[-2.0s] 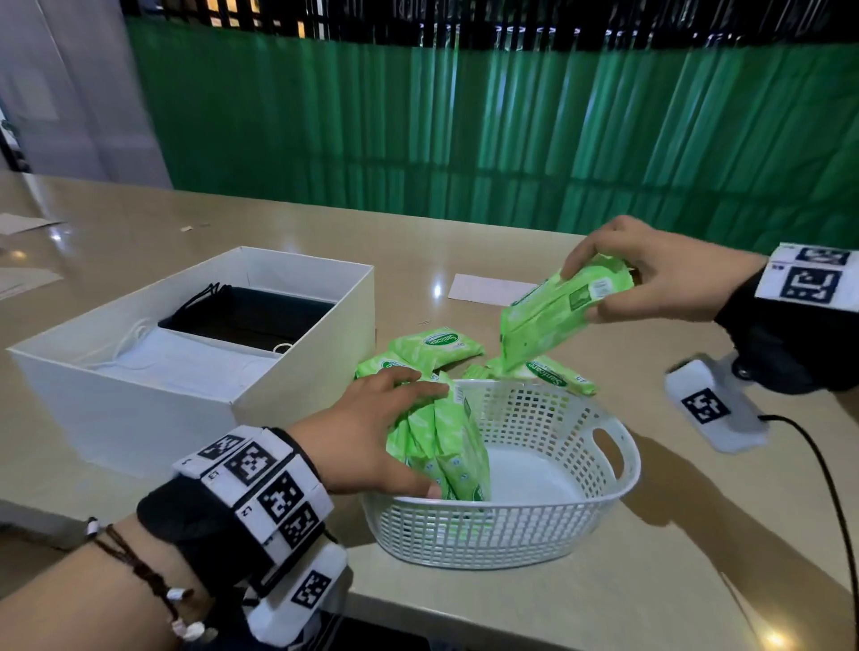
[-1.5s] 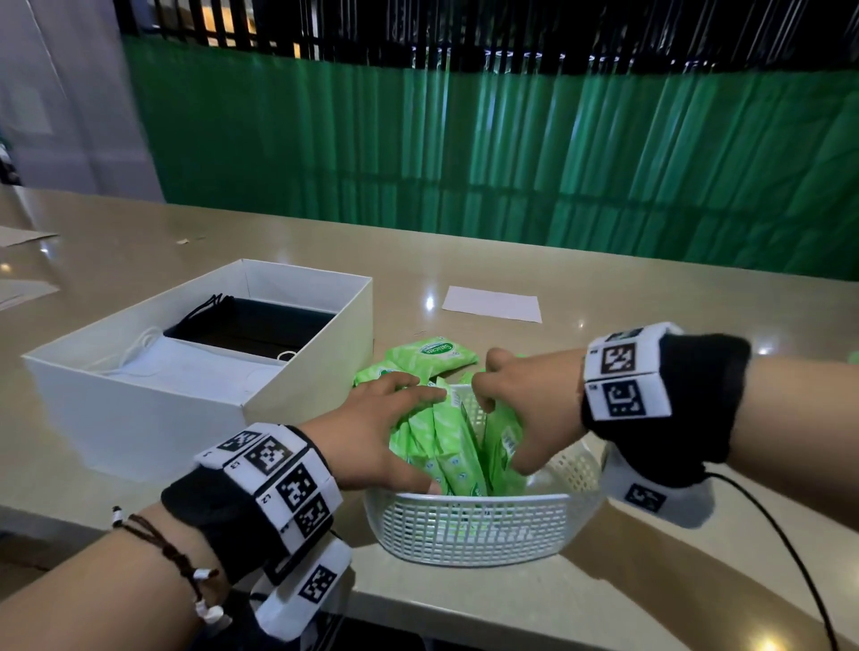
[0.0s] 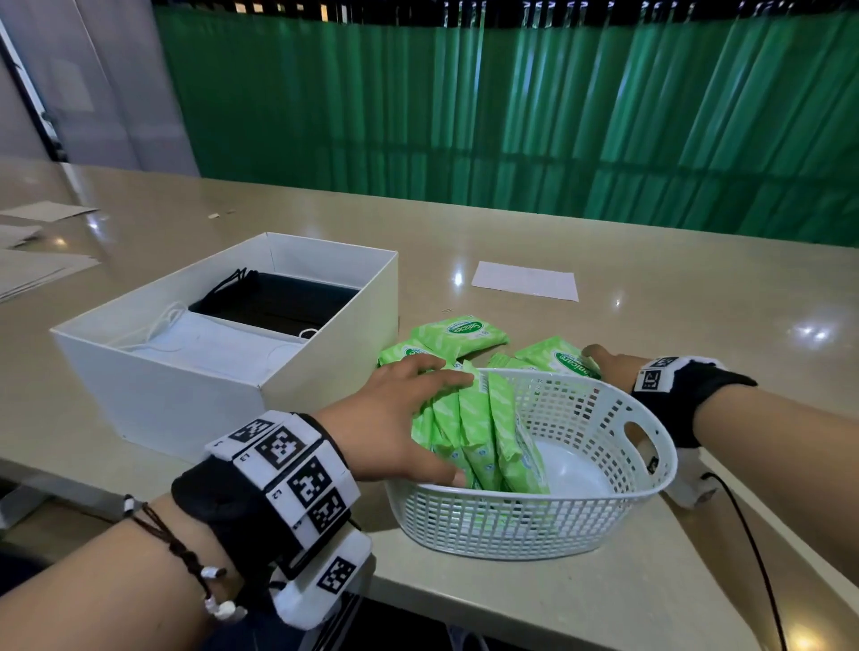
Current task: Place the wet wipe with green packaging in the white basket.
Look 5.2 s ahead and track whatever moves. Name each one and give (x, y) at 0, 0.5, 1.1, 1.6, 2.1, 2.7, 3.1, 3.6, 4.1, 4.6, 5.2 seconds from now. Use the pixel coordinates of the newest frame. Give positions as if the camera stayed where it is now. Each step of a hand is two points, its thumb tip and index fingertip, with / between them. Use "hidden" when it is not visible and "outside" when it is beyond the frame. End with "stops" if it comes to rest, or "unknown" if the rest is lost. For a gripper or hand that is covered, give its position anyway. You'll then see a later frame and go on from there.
green wet wipe pack: (556, 360) (629, 315) (594, 408) (536, 434) (532, 445) stops
green wet wipe pack: (509, 362) (509, 362) (509, 362) (509, 362) (509, 362) (507, 368) (563, 363) (645, 354) (640, 389) (572, 444) (561, 448)
left hand: (464, 483)/(480, 373) (465, 481)/(481, 374) (460, 484)/(476, 377) (461, 480)/(476, 375) (461, 485)/(479, 376) (462, 482)/(482, 372) (463, 482)/(481, 373) (460, 488)/(481, 378) (464, 491)/(484, 383) (465, 476)/(477, 369) (476, 410)/(468, 334)
right hand: (577, 382)/(583, 351) (649, 332)/(659, 274) (622, 411)/(582, 351) (531, 484)/(509, 392) (583, 327)/(579, 303) (519, 385)/(482, 361) (543, 393)/(521, 372) (643, 390)/(634, 316) (637, 436)/(617, 270) (594, 491)/(555, 375) (588, 488)/(593, 474)

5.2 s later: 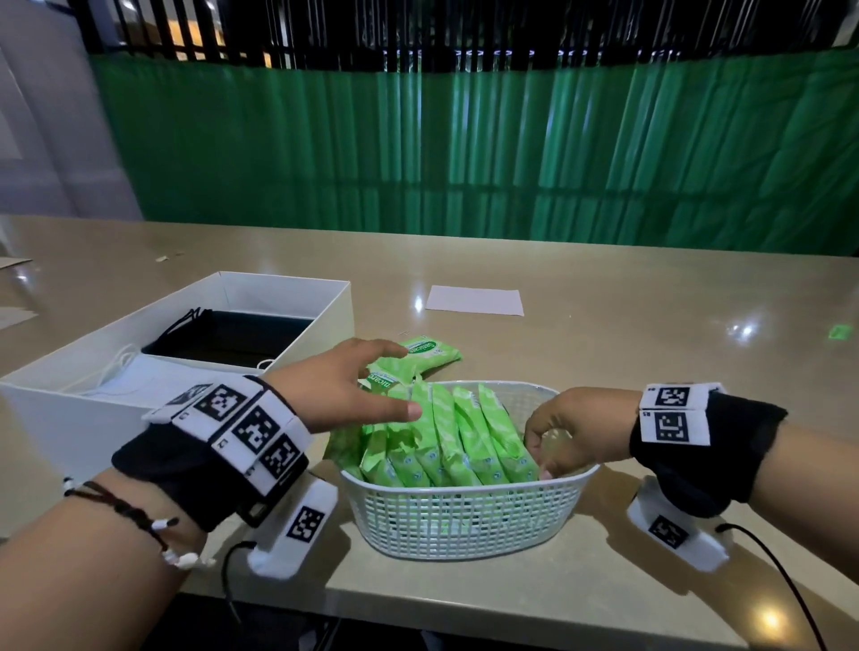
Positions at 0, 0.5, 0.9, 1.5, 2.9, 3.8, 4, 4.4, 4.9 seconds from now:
green wet wipe pack: (419, 356) (419, 356) (419, 356) (419, 357) (514, 382) (556, 426) (558, 438) (551, 440) (536, 445)
left hand: (426, 416)/(416, 350) (394, 495)/(401, 392) (391, 494)/(402, 393) (390, 490)/(405, 390) (396, 490)/(406, 390) (400, 477)/(384, 374) (397, 477)/(374, 371) (388, 485)/(390, 376) (389, 520)/(373, 364)
right hand: (534, 478)/(536, 464) (523, 361)/(517, 362) (467, 357)/(446, 337) (442, 385)/(406, 337) (512, 404)/(505, 367) (572, 476)/(535, 366) (567, 483)/(530, 392) (549, 469)/(523, 398) (528, 488)/(516, 416)

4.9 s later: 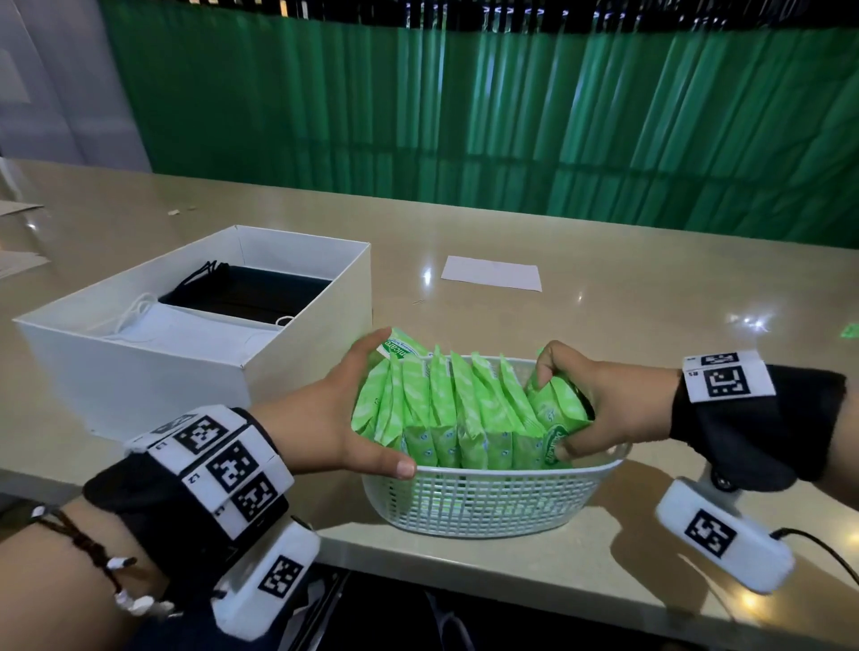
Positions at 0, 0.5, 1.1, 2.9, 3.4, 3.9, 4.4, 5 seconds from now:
green wet wipe pack: (558, 417) (548, 411) (675, 373) (675, 373) (675, 373) (675, 373) (675, 373) hidden
green wet wipe pack: (399, 348) (399, 348) (399, 348) (440, 376) (437, 369) (435, 362) (467, 251) (748, 337)
left hand: (416, 479)/(397, 325) (421, 474)/(412, 321) (418, 487)/(444, 383) (425, 375)/(427, 366) unknown
right hand: (549, 459)/(541, 387) (545, 390)/(542, 378) (543, 429)/(538, 400) (677, 423)/(640, 319) (678, 422)/(642, 319) (660, 430)/(650, 310) (725, 372)/(695, 297) (701, 448)/(696, 351)

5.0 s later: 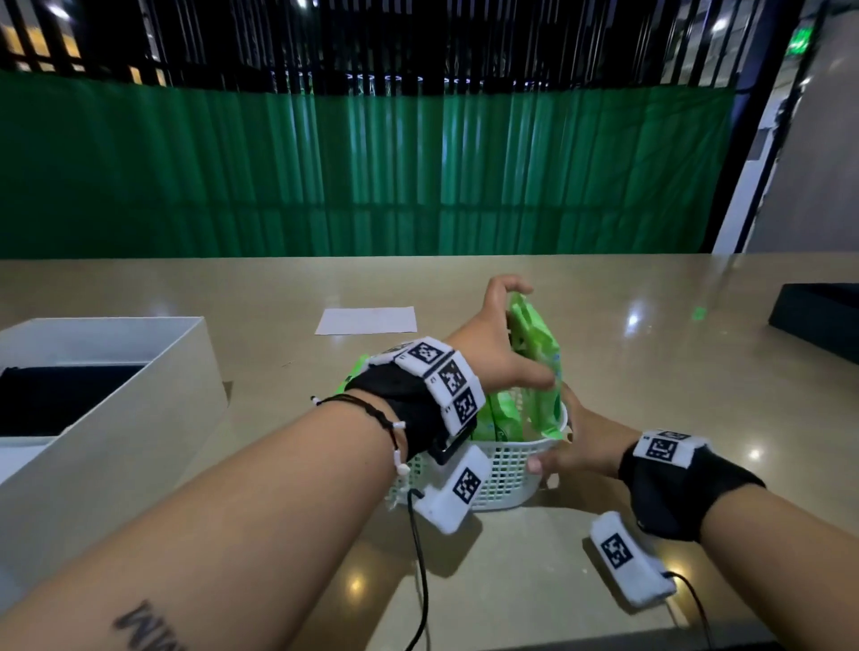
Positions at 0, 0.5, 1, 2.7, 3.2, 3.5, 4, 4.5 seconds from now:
green wet wipe pack: (536, 362) (523, 406) hidden hidden hidden hidden hidden hidden
white plastic basket: (483, 450) (483, 450) (483, 450) (334, 425) (328, 430) (324, 420) (307, 401) (292, 411)
white box of face masks: (60, 436) (60, 436) (60, 436) outside (1, 427) (17, 418) (43, 402) (28, 414)
left hand: (556, 384)/(533, 291) (535, 421)/(534, 374) (549, 420)/(536, 399) (111, 418)/(112, 402) (140, 388)/(155, 375) unknown
right hand: (523, 472)/(525, 374) (519, 473)/(531, 377) (535, 476)/(531, 377) (373, 451)/(376, 364) (352, 464)/(347, 348) (322, 462)/(332, 387) (293, 451)/(279, 362) (248, 471)/(227, 384)

